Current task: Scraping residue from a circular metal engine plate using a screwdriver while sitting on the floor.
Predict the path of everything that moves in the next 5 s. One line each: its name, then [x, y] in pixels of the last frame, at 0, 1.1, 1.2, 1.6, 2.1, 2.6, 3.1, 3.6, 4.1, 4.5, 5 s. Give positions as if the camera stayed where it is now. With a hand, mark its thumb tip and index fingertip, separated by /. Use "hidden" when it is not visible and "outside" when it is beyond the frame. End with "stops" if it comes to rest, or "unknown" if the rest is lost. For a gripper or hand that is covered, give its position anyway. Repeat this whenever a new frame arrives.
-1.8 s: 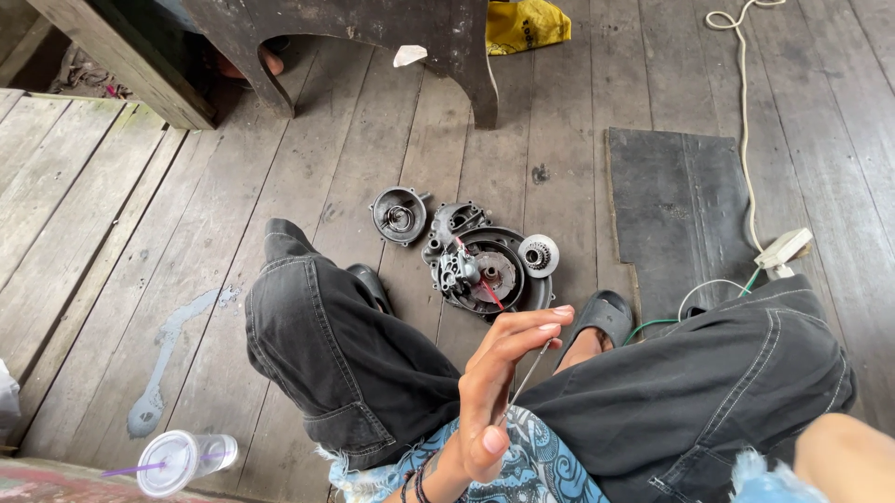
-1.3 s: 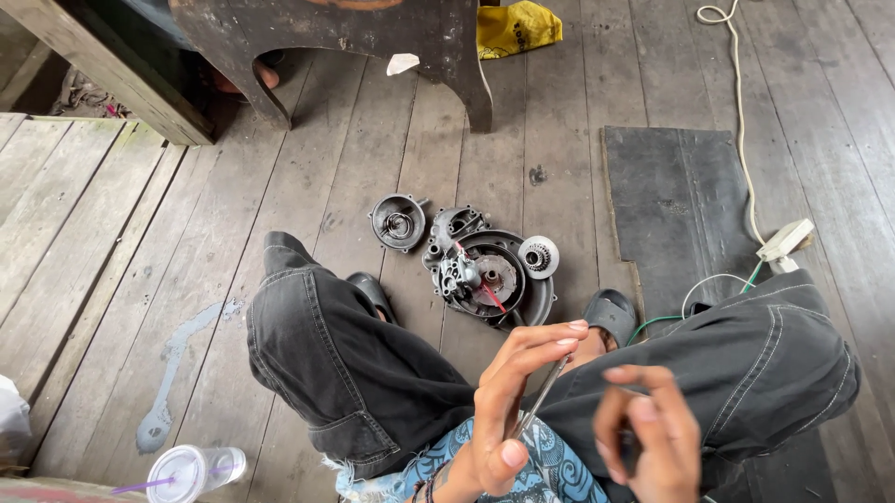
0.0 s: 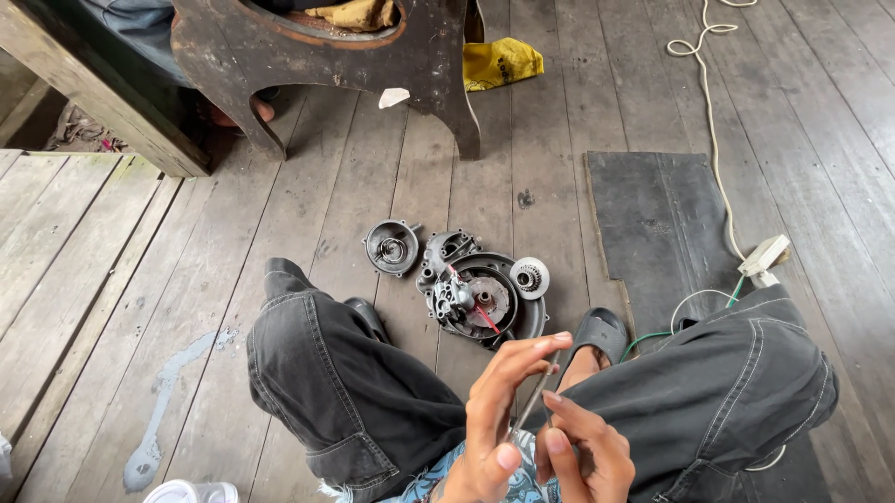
thin metal clutch plate ring: [531, 401] [536, 400] [536, 403] [531, 401] [535, 399] [539, 405] [538, 408] [547, 410] [549, 414] [545, 410] [539, 413]
screwdriver with black handle: [554, 423] [561, 398] [560, 401] [555, 399] [564, 390] [567, 392] [568, 388] [575, 390] [579, 392] [571, 391] [568, 394]
left hand: [513, 450]/[552, 348] [517, 444]/[551, 380] [516, 444]/[550, 383] [513, 439]/[547, 381] [518, 441]/[551, 376] [523, 445]/[556, 381] [526, 452]/[556, 380] [531, 449]/[566, 379] [538, 445]/[570, 378] [529, 445]/[568, 380] [525, 440]/[559, 387]
right hand: [557, 432]/[548, 398] [563, 420]/[560, 382] [562, 421]/[560, 383] [558, 420]/[556, 383] [565, 413]/[564, 376] [564, 417]/[566, 380] [567, 412]/[569, 375] [573, 411]/[573, 380] [576, 410]/[574, 379] [570, 411]/[564, 376] [567, 416]/[566, 381]

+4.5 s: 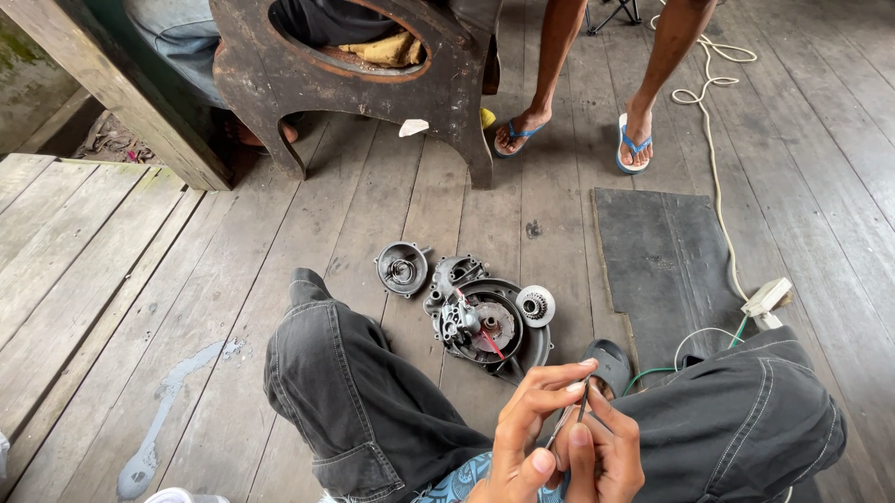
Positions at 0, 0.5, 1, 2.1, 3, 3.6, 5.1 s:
thin metal clutch plate ring: [559, 422] [554, 425] [545, 418] [547, 410] [533, 402] stops
screwdriver with black handle: [582, 409] [579, 412] [567, 416] [563, 413] [560, 407] [566, 409] [574, 402]
left hand: [545, 453]/[582, 395] [540, 450]/[573, 402] [527, 447]/[559, 392] [525, 438]/[568, 371] [508, 434]/[550, 377] [511, 441]/[553, 389] [504, 449]/[548, 393]
right hand: [581, 428]/[575, 395] [578, 433]/[578, 400] [569, 433]/[565, 397] [564, 435]/[555, 401] [559, 428]/[557, 388] [567, 430]/[563, 392] [577, 419]/[573, 416]

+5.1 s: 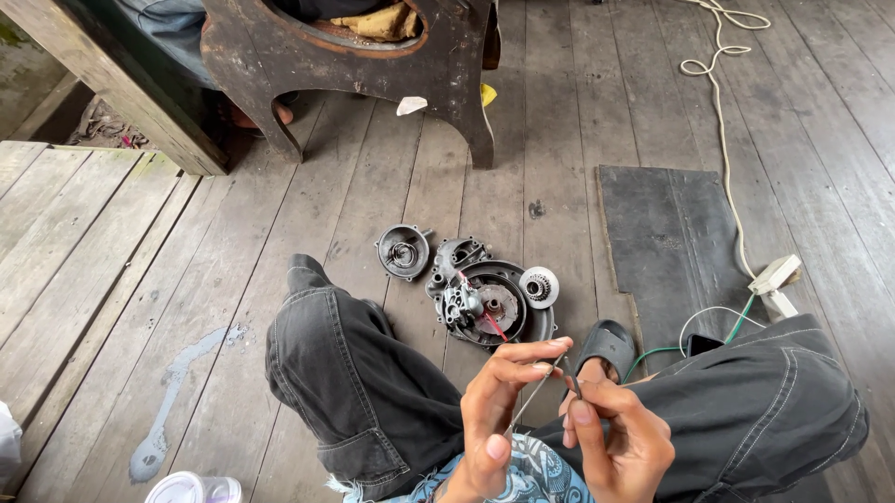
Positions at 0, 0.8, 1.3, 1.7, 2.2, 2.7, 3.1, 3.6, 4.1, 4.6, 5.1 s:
thin metal clutch plate ring: [530, 397] [517, 408] [526, 382] [522, 378] [520, 380] [521, 379] [517, 378] [518, 378] [525, 377] stops
screwdriver with black handle: [575, 387] [601, 401] [584, 404] [570, 384] [564, 384] [571, 375] [563, 378] [555, 381] [551, 388] [554, 384] [557, 377]
left hand: [502, 440]/[548, 380] [515, 462]/[536, 386] [495, 419]/[537, 366] [493, 411]/[533, 360] [493, 415]/[531, 366] [495, 414]/[532, 363] [497, 417]/[532, 362] [497, 411]/[530, 360] [505, 411]/[538, 362] stops
right hand: [579, 404]/[574, 401] [597, 398]/[583, 383] [578, 401]/[569, 392] [569, 392]/[565, 383] [564, 392]/[559, 381] [570, 384]/[565, 377] [569, 387]/[562, 379] [559, 392]/[551, 381] [556, 398]/[541, 383] [559, 394]/[545, 381] [561, 389]/[548, 380]

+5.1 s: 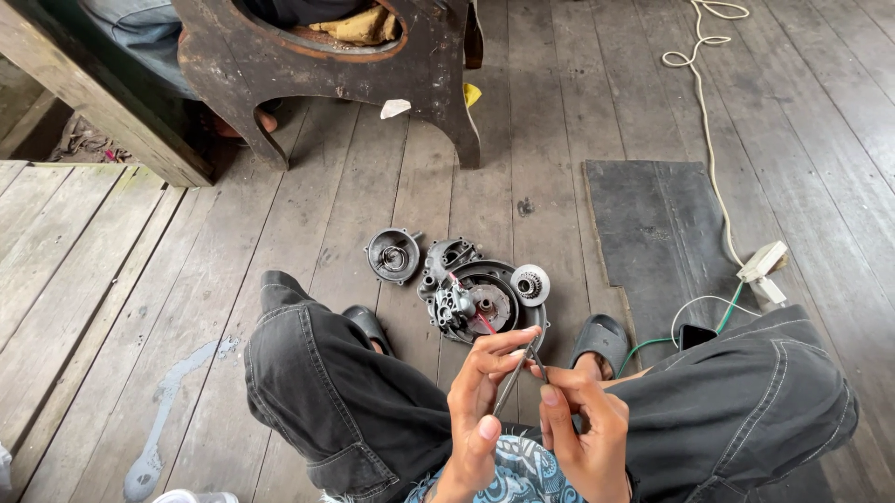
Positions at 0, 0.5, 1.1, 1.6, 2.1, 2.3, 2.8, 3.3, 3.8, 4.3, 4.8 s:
thin metal clutch plate ring: [512, 380] [524, 389] [515, 381] [511, 380] [506, 381] [516, 386] [518, 387] [512, 391] [521, 387] [530, 392] [534, 397]
screwdriver with black handle: [545, 377] [560, 371] [552, 376] [533, 386] [526, 395] [545, 373] [538, 382] [522, 396] [535, 390] [553, 376] [554, 384]
left hand: [492, 416]/[525, 364] [504, 431]/[534, 370] [498, 415]/[526, 363] [495, 413]/[522, 362] [494, 414]/[520, 362] [505, 421]/[529, 366] [506, 422]/[529, 364] [506, 424]/[516, 330] [507, 423]/[542, 332] [514, 440]/[549, 349] [516, 445]/[550, 352]
right hand: [550, 390]/[537, 381] [561, 382]/[546, 376] [553, 387]/[539, 382] [534, 399]/[522, 391] [530, 403]/[517, 395] [546, 387]/[534, 382] [539, 396]/[527, 385] [526, 403]/[524, 404] [539, 411]/[532, 371] [554, 401]/[549, 362] [555, 407]/[547, 368]

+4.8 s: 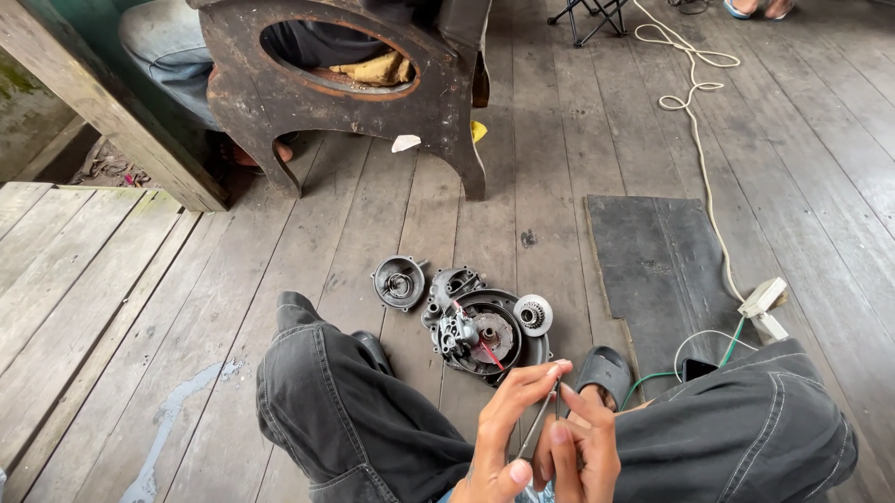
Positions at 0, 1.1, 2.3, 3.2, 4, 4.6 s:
thin metal clutch plate ring: [538, 416] [523, 416] [519, 422] [526, 421] [520, 429] [532, 423]
screwdriver with black handle: [558, 408] [546, 415] [551, 422] [552, 411] [527, 449] [556, 423]
left hand: [521, 461]/[554, 375] [509, 460]/[544, 373] [499, 455]/[541, 363] [512, 468]/[539, 369] [501, 455]/[549, 387] [514, 455]/[551, 389]
right hand: [558, 430]/[551, 392] [546, 436]/[542, 396] [547, 441]/[547, 409] [553, 434]/[551, 395] [532, 453]/[517, 432] [555, 445]/[554, 407]

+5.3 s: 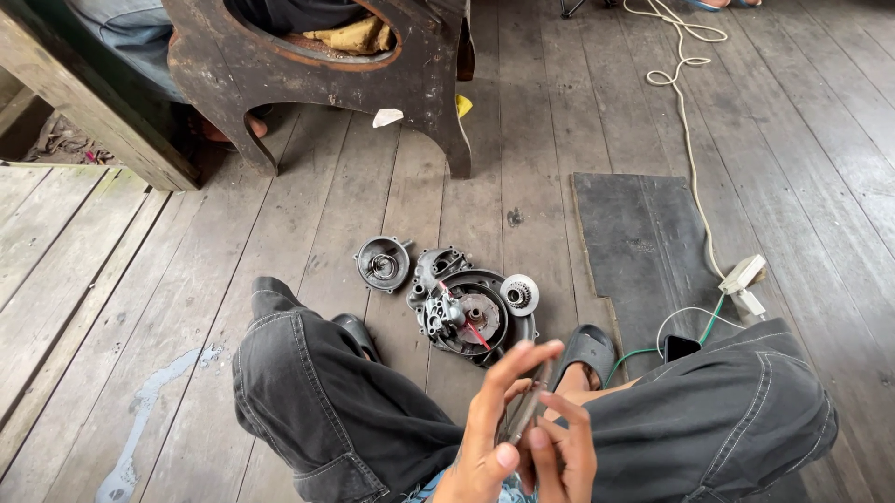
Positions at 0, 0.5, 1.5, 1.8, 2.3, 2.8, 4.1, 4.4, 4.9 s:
thin metal clutch plate ring: [523, 409] [537, 414] [550, 418] [529, 418] [531, 418] [533, 421] [572, 422] [567, 412] [577, 417]
screwdriver with black handle: [537, 419] [552, 417] [562, 410] [540, 417] [544, 411] [551, 404] [572, 405] [561, 406] [568, 407]
left hand: [508, 450]/[528, 345] [517, 449]/[554, 358] [539, 462]/[567, 367] [520, 457]/[549, 356] [521, 461]/[550, 355] [522, 469]/[555, 356] [571, 467]/[588, 358] [563, 455]/[577, 351] [573, 457]/[587, 354]
right hand: [537, 431]/[537, 403] [549, 439]/[548, 406] [562, 427]/[557, 391] [545, 434]/[537, 400] [548, 432]/[540, 396] [550, 428]/[545, 394] [570, 431]/[569, 395] [562, 432]/[560, 390] [570, 434]/[566, 394]

